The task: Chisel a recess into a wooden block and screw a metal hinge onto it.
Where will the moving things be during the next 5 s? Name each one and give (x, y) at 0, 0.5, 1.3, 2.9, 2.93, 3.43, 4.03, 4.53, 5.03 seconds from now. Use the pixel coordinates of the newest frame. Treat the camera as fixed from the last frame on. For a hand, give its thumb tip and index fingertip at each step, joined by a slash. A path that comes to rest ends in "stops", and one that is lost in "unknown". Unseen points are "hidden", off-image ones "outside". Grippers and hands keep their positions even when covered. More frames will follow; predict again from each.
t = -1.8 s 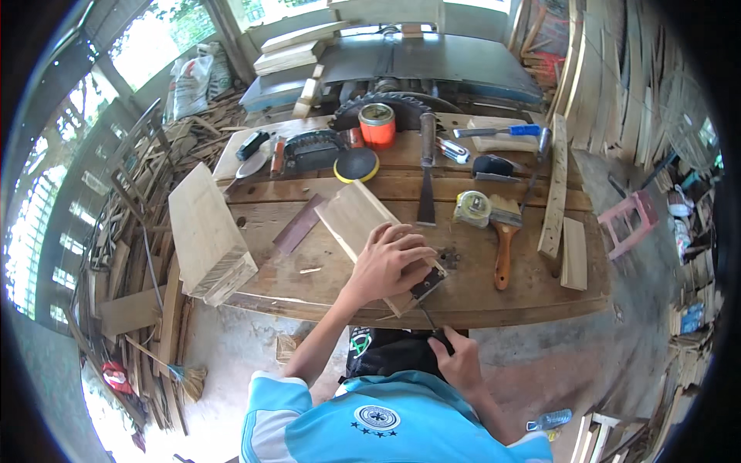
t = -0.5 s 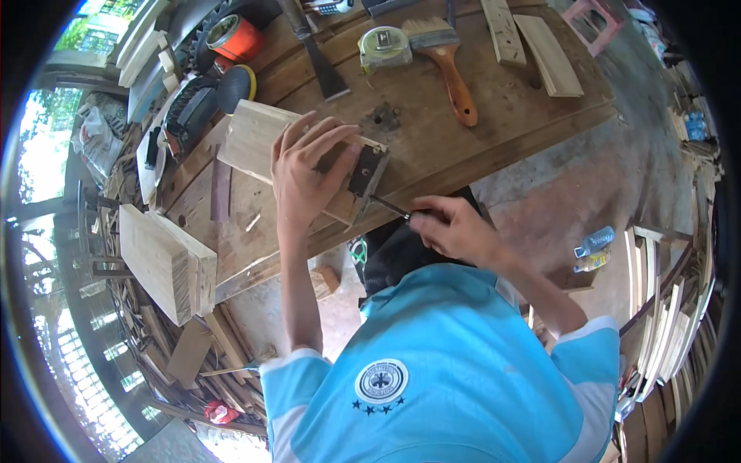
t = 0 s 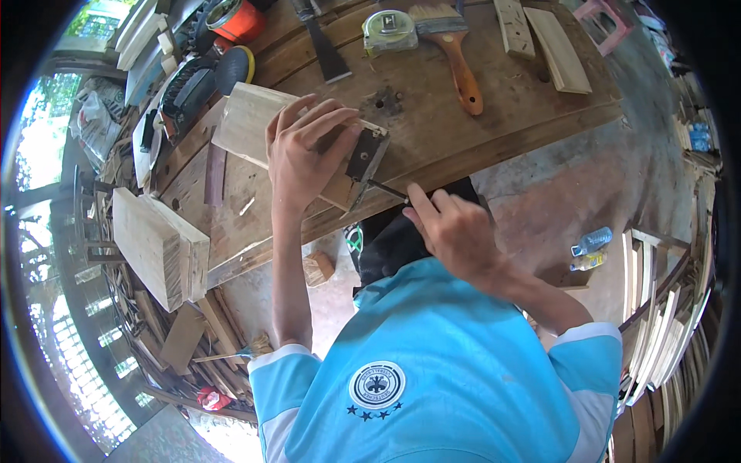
black-handled screwdriver: (411, 200) (407, 209) (397, 222) (401, 207) (404, 205) (467, 194) (464, 191) (429, 219) (442, 222)
right hand: (404, 221)/(411, 194) (410, 200)/(394, 225) (397, 239)/(398, 203) (416, 221)/(410, 203) (418, 221)/(412, 202) (473, 205)/(469, 193) (471, 203)/(466, 190) (444, 238)/(431, 201) (456, 240)/(446, 212)

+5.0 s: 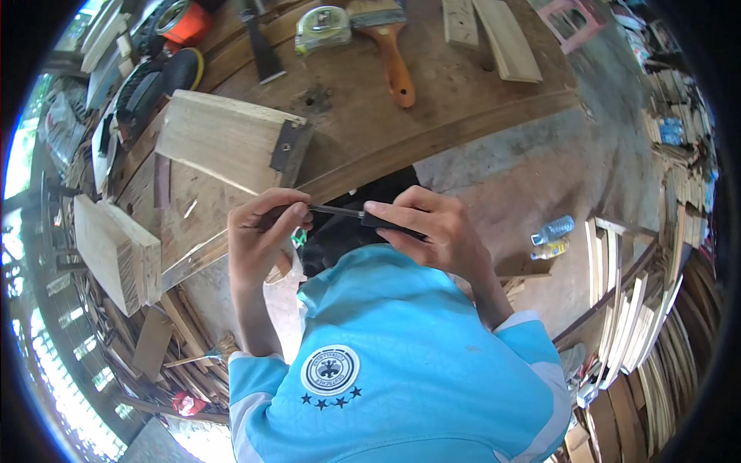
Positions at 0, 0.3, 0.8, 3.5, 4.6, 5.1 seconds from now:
black-handled screwdriver: (368, 218) (367, 216) (363, 191) (373, 201) (358, 201) (350, 206)
small metal screw: (308, 207) (312, 205) (309, 161) hidden (313, 178) (306, 178)
left hand: (299, 207)/(305, 195) (302, 199)/(311, 194) (311, 166)/(325, 149) (308, 110)/(299, 109) (303, 114)/(286, 122) (300, 115)/(285, 124)
right hand: (385, 234)/(370, 207) (385, 230)/(371, 211) (380, 209)/(368, 183) (373, 193)/(368, 194) (350, 218)/(353, 188) (351, 205)/(338, 214)

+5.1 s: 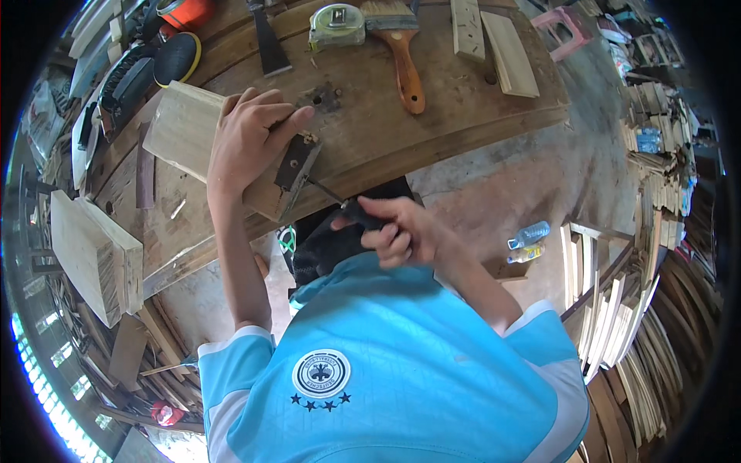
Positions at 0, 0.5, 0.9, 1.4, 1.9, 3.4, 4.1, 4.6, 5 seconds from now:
black-handled screwdriver: (353, 210) (353, 202) (349, 204) (346, 209) (346, 199) (337, 194) (418, 191) (469, 173) (451, 178)
left hand: (309, 112)/(289, 121) (310, 117)/(293, 123) (307, 116)/(289, 122) (307, 119)/(291, 121) (303, 117)/(286, 121) (302, 115)/(286, 124) outside outside (180, 1)/outside
right hand: (356, 209)/(339, 217) (357, 196)/(339, 211) (353, 190)/(341, 223) (349, 195)/(344, 226) (339, 187)/(337, 209) (331, 192)/(337, 204) (413, 207)/(403, 192) (460, 177)/(451, 168) (443, 182)/(436, 173)

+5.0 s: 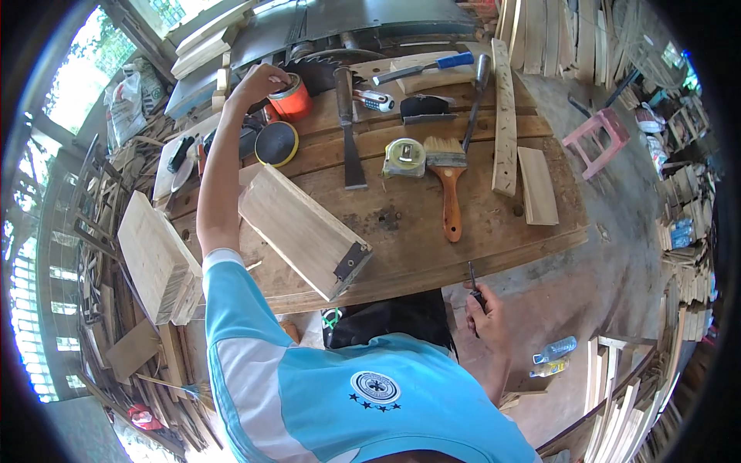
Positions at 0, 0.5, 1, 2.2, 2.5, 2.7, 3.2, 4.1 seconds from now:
black-handled screwdriver: (476, 293) (443, 275) (404, 322) (413, 310) (409, 302) (400, 297) stops
small metal screw: hidden (370, 186) (361, 301) (371, 276) (369, 270) (364, 267) stops
left hand: (282, 85)/(289, 79) (357, 189)/(371, 180) (350, 302)/(366, 297) (368, 285)/(378, 277) (365, 282)/(372, 275) (359, 279)/(363, 271) (358, 276)/(361, 269) (339, 212)/(334, 204)
right hand: (468, 295)/(465, 287) (449, 289)/(449, 260) (409, 336)/(408, 311) (417, 323)/(419, 303) (415, 321)/(412, 300) (409, 320)/(403, 295) (408, 318)/(402, 293) (410, 308)/(412, 297)

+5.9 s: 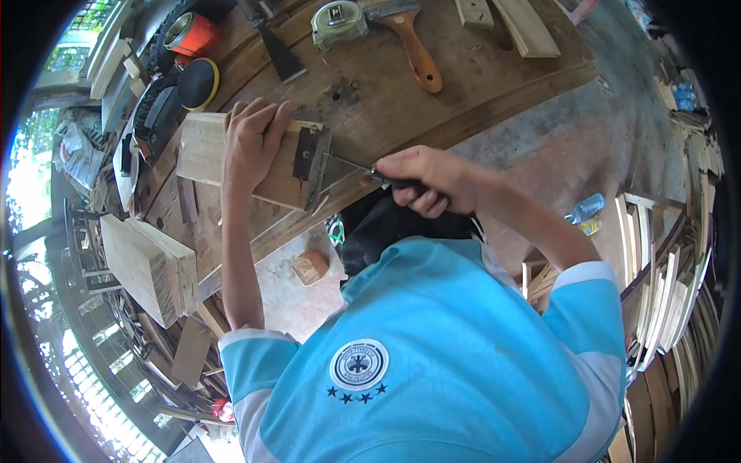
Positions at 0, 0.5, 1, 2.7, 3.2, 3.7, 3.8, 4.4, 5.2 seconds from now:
wooden block with metal hinge: (255, 160) (251, 156) (265, 172) (261, 177) (262, 178) (258, 180) (259, 178) (266, 197) (267, 190)
black-handled screwdriver: (381, 175) (375, 173) (397, 189) (391, 183) (393, 174) (390, 169) (388, 166) (403, 192) (398, 190)
small metal screw: (329, 154) (328, 152) (349, 167) (342, 175) (339, 165) (338, 166) (336, 163) (352, 185) (347, 181)
left hand: (290, 108)/(280, 122) (292, 105)/(281, 118) (318, 115)/(305, 127) (328, 167)/(319, 138) (308, 216)/(324, 127) (304, 217)/(321, 130) (305, 214)/(322, 127) (325, 229)/(342, 151) (314, 221)/(334, 144)
right hand: (379, 174)/(373, 160) (378, 177)/(368, 151) (411, 176)/(406, 202) (413, 201)/(399, 170) (394, 168)/(389, 188) (391, 167)/(391, 187) (390, 167)/(390, 185) (400, 199)/(401, 202) (398, 189)/(402, 217)

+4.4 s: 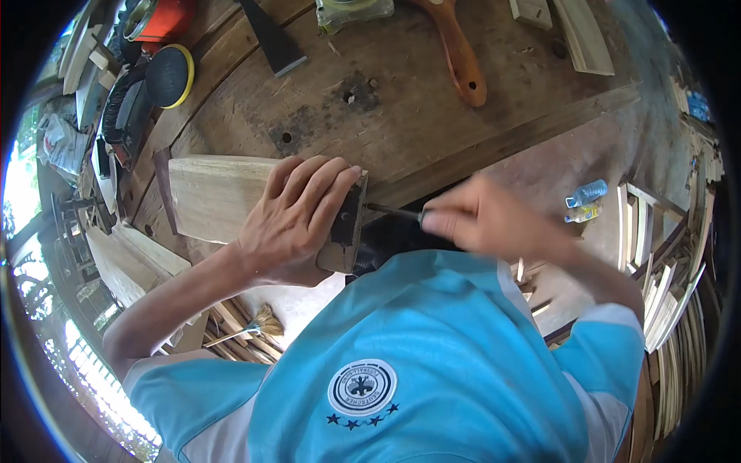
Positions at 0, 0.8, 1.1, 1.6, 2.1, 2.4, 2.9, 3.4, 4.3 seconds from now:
wooden block with metal hinge: (265, 210) (265, 198) (269, 191) (274, 198) (276, 194) stops
black-handled screwdriver: (425, 218) (419, 212) (426, 222) (421, 206) (425, 236) (427, 217) (425, 229) (414, 230) (409, 218)
small metal screw: (366, 205) (360, 198) (368, 201) (362, 206) (371, 220) (370, 212) (371, 209) (366, 210) (363, 198)
left hand: (334, 248)/(356, 168) (322, 239)/(346, 158) (324, 237)/(358, 163) (328, 244)/(363, 169) (330, 237)/(367, 180) (334, 239)/(365, 175) (329, 243)/(367, 171) (331, 242)/(366, 171) (331, 239)/(364, 164)
right hand: (423, 231)/(422, 225) (421, 216)/(421, 241) (432, 239)/(438, 203) (420, 233)/(433, 211) (421, 220)/(429, 265) (424, 243)/(423, 207) (419, 217)/(418, 253) (424, 251)/(419, 217) (429, 241)/(413, 213)

